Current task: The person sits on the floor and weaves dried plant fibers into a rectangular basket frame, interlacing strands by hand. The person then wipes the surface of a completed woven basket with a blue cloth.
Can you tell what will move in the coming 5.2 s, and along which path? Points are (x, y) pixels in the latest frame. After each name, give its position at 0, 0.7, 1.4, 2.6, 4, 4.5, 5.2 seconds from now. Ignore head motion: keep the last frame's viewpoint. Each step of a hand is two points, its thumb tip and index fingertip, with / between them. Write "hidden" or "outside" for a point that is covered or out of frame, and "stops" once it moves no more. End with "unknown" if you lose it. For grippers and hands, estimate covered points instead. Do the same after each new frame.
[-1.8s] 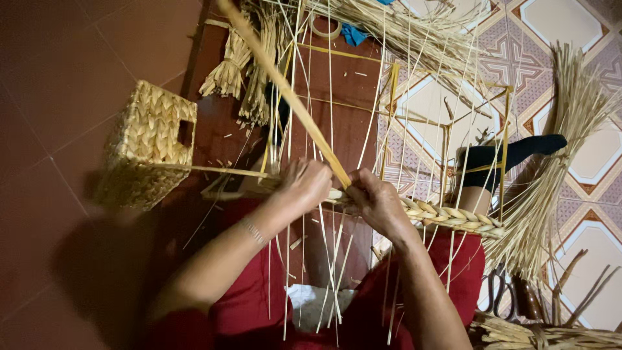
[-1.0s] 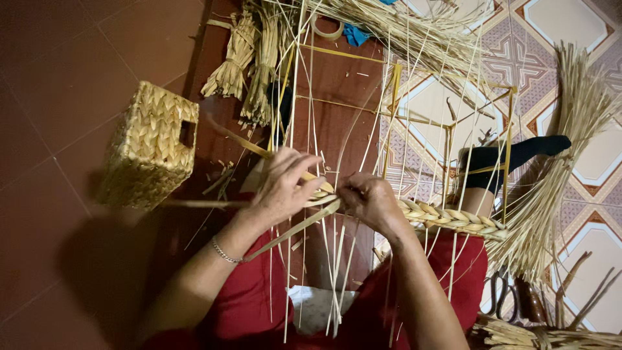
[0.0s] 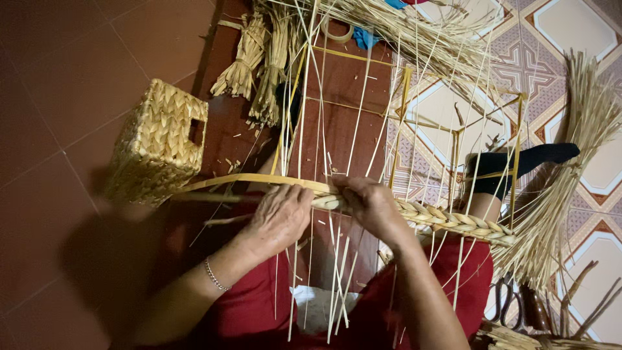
left hand: (302, 202)/(305, 194) (319, 177)/(323, 178) (316, 194)/(314, 169) (289, 176)/(293, 166) (287, 184)/(278, 183) (282, 203)/(270, 180) (299, 173)/(302, 172)
right hand: (338, 192)/(331, 181) (343, 191)/(341, 189) (332, 191)/(330, 190) (323, 191)/(322, 182) (322, 182)/(322, 186) (320, 181)/(318, 171) (319, 187)/(318, 186)

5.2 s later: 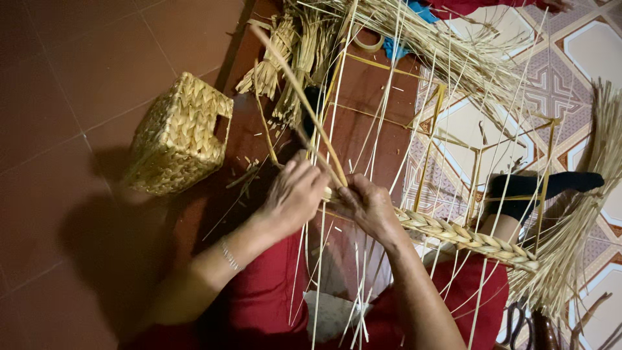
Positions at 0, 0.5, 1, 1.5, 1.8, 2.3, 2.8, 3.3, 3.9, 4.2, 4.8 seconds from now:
left hand: (322, 176)/(325, 176) (319, 167)/(320, 172) (310, 182)/(308, 159) (298, 174)/(289, 173) (292, 209)/(283, 198) (306, 168)/(307, 168) (322, 166)/(317, 161) (308, 164)/(308, 156) (296, 166)/(287, 162) (293, 194)/(294, 186) (301, 162)/(306, 155)
right hand: (340, 192)/(339, 191) (344, 185)/(341, 187) (328, 188)/(328, 185) (336, 173)/(338, 176) (323, 180)/(324, 167) (329, 185)/(327, 182) (333, 178)/(332, 177) (320, 180)/(319, 177) (323, 170)/(331, 170) (313, 179)/(311, 169) (317, 165)/(328, 154)

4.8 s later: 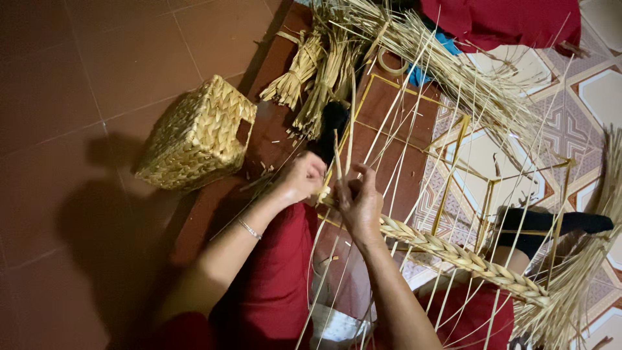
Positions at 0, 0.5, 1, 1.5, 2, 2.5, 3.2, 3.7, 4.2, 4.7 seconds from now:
wire basket frame with braided fibers: (437, 209) (432, 209) (430, 203) (418, 200) (408, 195) (415, 194) (428, 203) (430, 211) (429, 215) (431, 219)
thin pale reed stick: hidden hidden hidden hidden (268, 181) (278, 175) (237, 147) (198, 150) (179, 162) (198, 176)
left hand: (321, 176)/(326, 169) (328, 167)/(336, 166) (309, 159)/(311, 157) (224, 135)/(244, 139) (254, 212)/(251, 201) (247, 213)/(247, 210) (158, 209)/(162, 205) (151, 208)/(158, 201) (120, 218)/(130, 214) (122, 255)/(130, 249)
right hand: (340, 181)/(351, 171) (329, 190)/(325, 186) (400, 206)/(394, 199) (425, 228)/(422, 222) (431, 228)/(427, 227) (429, 228)/(424, 225) (422, 232)/(418, 225) (418, 234)/(413, 227) stops

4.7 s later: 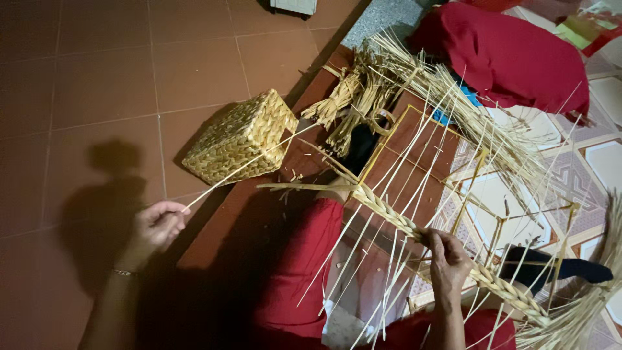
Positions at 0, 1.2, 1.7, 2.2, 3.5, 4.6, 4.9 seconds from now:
thin pale reed stick: (253, 160) (238, 132) (353, 222) (349, 221) (297, 176) (359, 235) (356, 238)
left hand: (177, 215)/(185, 211) (261, 230)/(265, 225) (327, 257)/(330, 256) (323, 258)/(325, 259) (298, 233)/(299, 222) (350, 215)/(356, 214) (347, 214)/(357, 210)
right hand: (435, 236)/(430, 230) (412, 235)/(410, 226) (346, 238)/(341, 228) (350, 229)/(347, 218) (326, 201)/(322, 186) (378, 174)/(368, 158) (356, 185)/(358, 179)

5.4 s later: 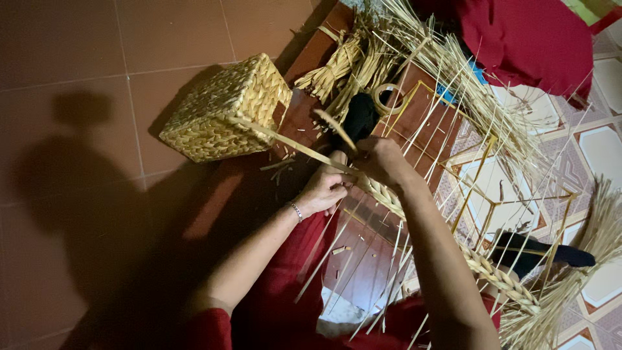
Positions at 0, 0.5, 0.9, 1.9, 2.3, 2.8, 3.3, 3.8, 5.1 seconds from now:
wire basket frame with braided fibers: (455, 212) (460, 212) (459, 210) (463, 211) (462, 210) (437, 204) (429, 191) (420, 191) (448, 217)
thin pale reed stick: (350, 214) (352, 189) (353, 185) hidden hidden hidden hidden hidden hidden
flat dried fiber strand: hidden hidden hidden hidden hidden hidden outside outside (467, 214)
left hand: (345, 188)/(355, 182) (362, 164)/(360, 163) (360, 163)/(357, 156) (369, 166)/(366, 169) (366, 163)/(362, 172) (349, 162)/(351, 162) (334, 160)/(328, 169) (323, 159)/(323, 162) (339, 177)/(347, 165)
right hand: (357, 163)/(355, 156) (380, 170)/(378, 164) (379, 170)/(378, 164) (406, 164)/(412, 158) (422, 173)/(428, 173) (466, 228)/(462, 228) outside outside (382, 178)/(383, 168)

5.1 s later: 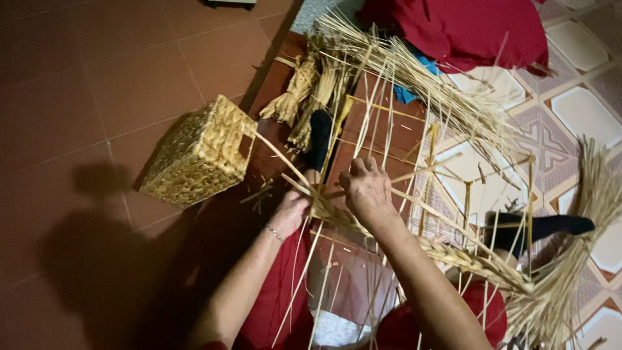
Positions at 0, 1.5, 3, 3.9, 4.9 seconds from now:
flat dried fiber strand: (428, 209) (383, 221) (377, 222) (393, 239) (402, 201)
left hand: (312, 198)/(317, 184) (313, 194)/(311, 192) (330, 192)/(325, 188) (334, 189)/(337, 194) (355, 190)/(348, 193)
right hand: (344, 192)/(342, 182) (339, 196)/(343, 196) (346, 206)/(347, 193) (369, 225)/(372, 219) (389, 203)/(382, 207)

